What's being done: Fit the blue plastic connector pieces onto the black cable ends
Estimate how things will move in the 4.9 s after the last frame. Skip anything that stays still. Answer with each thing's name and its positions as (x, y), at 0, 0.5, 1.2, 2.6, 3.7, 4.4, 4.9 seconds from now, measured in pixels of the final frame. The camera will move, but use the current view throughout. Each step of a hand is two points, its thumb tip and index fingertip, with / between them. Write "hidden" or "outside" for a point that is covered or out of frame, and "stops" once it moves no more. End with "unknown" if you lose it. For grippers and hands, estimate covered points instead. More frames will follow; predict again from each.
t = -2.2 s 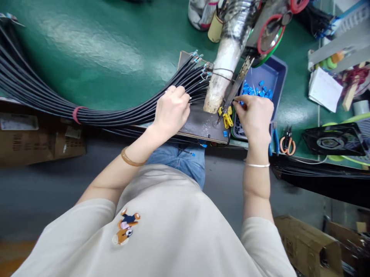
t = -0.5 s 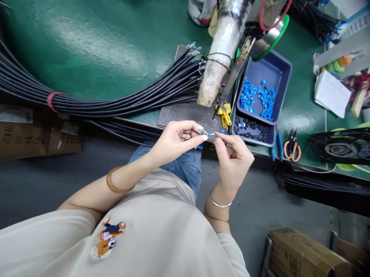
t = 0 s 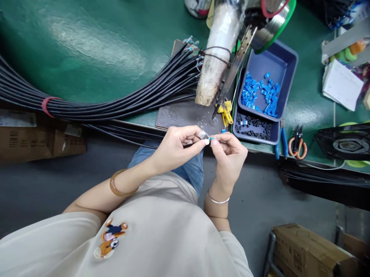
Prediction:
black cable with stripped end: (197, 138) (197, 138) (197, 140) (195, 141) (196, 145) (197, 143) (197, 130)
thin silver solder wire: hidden hidden hidden (226, 123) (225, 122) (260, 90) (261, 95)
left hand: (209, 142)/(204, 147) (211, 145)/(199, 148) (207, 142)/(192, 152) (203, 144)/(202, 147) (207, 155)/(199, 155) (203, 149)/(202, 152) (207, 135)/(201, 138)
right hand: (211, 139)/(209, 141) (210, 141)/(208, 136) (208, 142)/(205, 141) (211, 145)/(209, 144) (207, 148)/(207, 150) (264, 124)/(264, 128) (278, 124)/(277, 124)

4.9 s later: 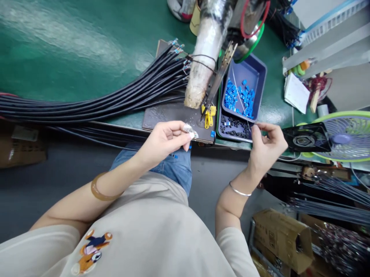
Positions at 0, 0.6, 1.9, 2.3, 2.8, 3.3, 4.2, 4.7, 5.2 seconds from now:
black cable with stripped end: (187, 132) (190, 140) (186, 147) (193, 170) (182, 134) (189, 133) (191, 125) (191, 122) (191, 121)
blue plastic connector: hidden hidden hidden hidden hidden (212, 135) (202, 125) (204, 120) (203, 121)
thin silver solder wire: (240, 100) (216, 122) (216, 125) (242, 103) (240, 104) (217, 119) (205, 131) (204, 127) (204, 127)
small black plastic piece: hidden (203, 140) (200, 146) hidden hidden hidden hidden hidden hidden
left hand: (197, 137)/(191, 139) (202, 143)/(199, 145) (196, 152)/(194, 149) (195, 179)/(194, 180) (193, 136)/(188, 138) (198, 138)/(192, 141) (199, 128)/(197, 132) (198, 124)/(197, 126) (197, 124)/(196, 128)
right hand: (255, 126)/(254, 126) (205, 140)/(205, 139) (203, 148)/(205, 140) (239, 132)/(241, 135) (235, 124)/(237, 127) (213, 140)/(217, 143) (206, 138)/(206, 140) (205, 132)/(206, 135) (205, 131)/(206, 135)

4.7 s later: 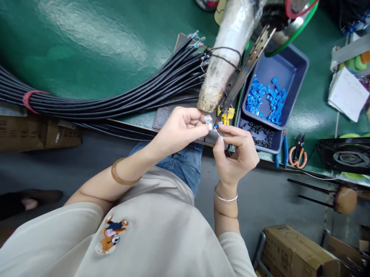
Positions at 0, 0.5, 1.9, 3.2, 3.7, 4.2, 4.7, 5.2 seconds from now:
black cable with stripped end: (203, 125) (204, 125) (203, 126) (203, 127) (203, 127) (200, 130) (197, 147) (195, 148)
blue plastic connector: (218, 125) (218, 125) (217, 128) (214, 129) (215, 129) (214, 130) (220, 149) (211, 147)
thin silver solder wire: (218, 133) (218, 132) (217, 135) hidden hidden hidden (240, 127) (238, 128)
left hand: (211, 128)/(209, 131) (210, 129)/(208, 133) (210, 132)/(208, 133) (208, 132)/(204, 135) (209, 131)/(204, 136) (208, 132)/(203, 136) (209, 149)/(205, 147) (203, 152)/(194, 163)
right hand: (219, 138)/(219, 142) (218, 137)/(219, 142) (218, 137)/(217, 140) (216, 138)/(216, 144) (216, 136)/(217, 140) (214, 139)/(214, 143) (247, 143)/(253, 148) (226, 151)/(229, 142)

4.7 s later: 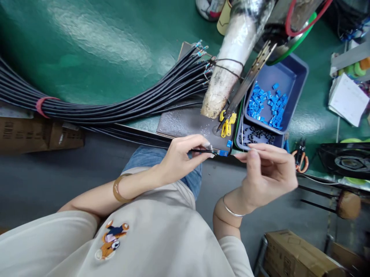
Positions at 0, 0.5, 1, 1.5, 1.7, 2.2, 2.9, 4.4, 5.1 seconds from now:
black cable with stripped end: (200, 151) (198, 152) (195, 152) (196, 149) (196, 149) (196, 148) (198, 143) (201, 133) (201, 134)
blue plastic connector: (223, 153) (214, 152) (218, 152) (218, 148) (216, 148) (216, 146) (216, 141) (219, 133) (218, 134)
thin silver solder wire: (242, 132) (240, 134) (237, 134) (234, 137) (234, 136) (234, 136) hidden hidden hidden
left hand: (211, 154)/(207, 151) (206, 157)/(197, 167) (207, 156)/(206, 158) (208, 151)/(204, 157) (209, 151)/(204, 156) (209, 150)/(205, 154) (208, 144)/(205, 150) (211, 132)/(209, 139) (213, 136)/(210, 142)
right hand: (249, 148)/(255, 154) (229, 155)/(231, 147) (224, 157)/(228, 144) (214, 158)/(212, 146) (215, 156)/(214, 145) (213, 153)/(212, 151) (216, 153)/(218, 151) (217, 142)/(218, 142) (219, 144)/(220, 145)

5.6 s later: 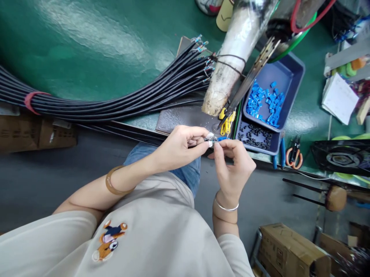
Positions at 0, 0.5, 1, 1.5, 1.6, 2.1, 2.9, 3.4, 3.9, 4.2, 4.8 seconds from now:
black cable with stripped end: (201, 141) (204, 136) (206, 128) (206, 130) (207, 132) (207, 133) (205, 132) (186, 172) hidden hidden hidden
black cable with stripped end: hidden hidden hidden hidden hidden hidden hidden hidden (194, 105) (200, 167) (196, 141)
blue plastic connector: (221, 139) (220, 137) (221, 130) (219, 131) (220, 133) (218, 134) (218, 133) (201, 183) (199, 151) hidden hidden
thin silver solder wire: hidden hidden hidden hidden hidden hidden hidden (238, 129) (246, 141) (253, 151) (227, 128)
left hand: (213, 146)/(210, 150) (214, 139)/(207, 145) (215, 132)/(211, 136) (215, 133)/(208, 139) (215, 135)/(210, 142) (215, 134)/(210, 145) (215, 133)/(212, 141) (198, 179)/(199, 182) (191, 106)/(191, 109) (203, 170)/(203, 173) (207, 146)/(200, 151)
right hand: (216, 146)/(216, 147) (223, 146)/(226, 144) (221, 140)/(223, 140) (219, 141)/(222, 142) (221, 140)/(224, 140) (220, 141)/(219, 141) (217, 141)/(219, 144) (246, 148)/(251, 151) unknown

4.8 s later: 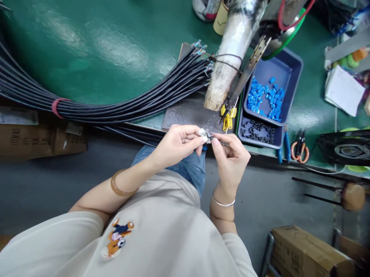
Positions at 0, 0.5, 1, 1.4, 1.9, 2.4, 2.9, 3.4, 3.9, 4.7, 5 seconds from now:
black cable with stripped end: (200, 136) (203, 142) (197, 143) (187, 188) (190, 135) (201, 136) (204, 137) (205, 141) (205, 143) (203, 147) (198, 149)
thin silver solder wire: (229, 122) (230, 123) (234, 126) (272, 110) (263, 89) (263, 91) (237, 120) (236, 125) (233, 127) (228, 133) hidden
small black plastic piece: hidden hidden hidden hidden hidden hidden (219, 140) (216, 146) (213, 149) (212, 154) (211, 153)
left hand: (210, 140)/(204, 145) (213, 144)/(211, 145) (209, 144)/(206, 143) (184, 189)/(181, 201) (200, 137)/(198, 136) (209, 140)/(204, 141) (215, 141)/(211, 142) (215, 147)/(207, 148) (213, 151)/(207, 153) (213, 158)/(203, 157) (211, 157)/(204, 157)
right hand: (214, 140)/(211, 137) (218, 141)/(216, 140) (212, 146)/(210, 144) (290, 142)/(278, 140) (264, 128)/(265, 128) (267, 130)/(266, 128) (222, 140)/(220, 141) (217, 144)/(216, 146) (214, 150)/(212, 149) (212, 153)/(211, 154) (212, 150)/(213, 152)

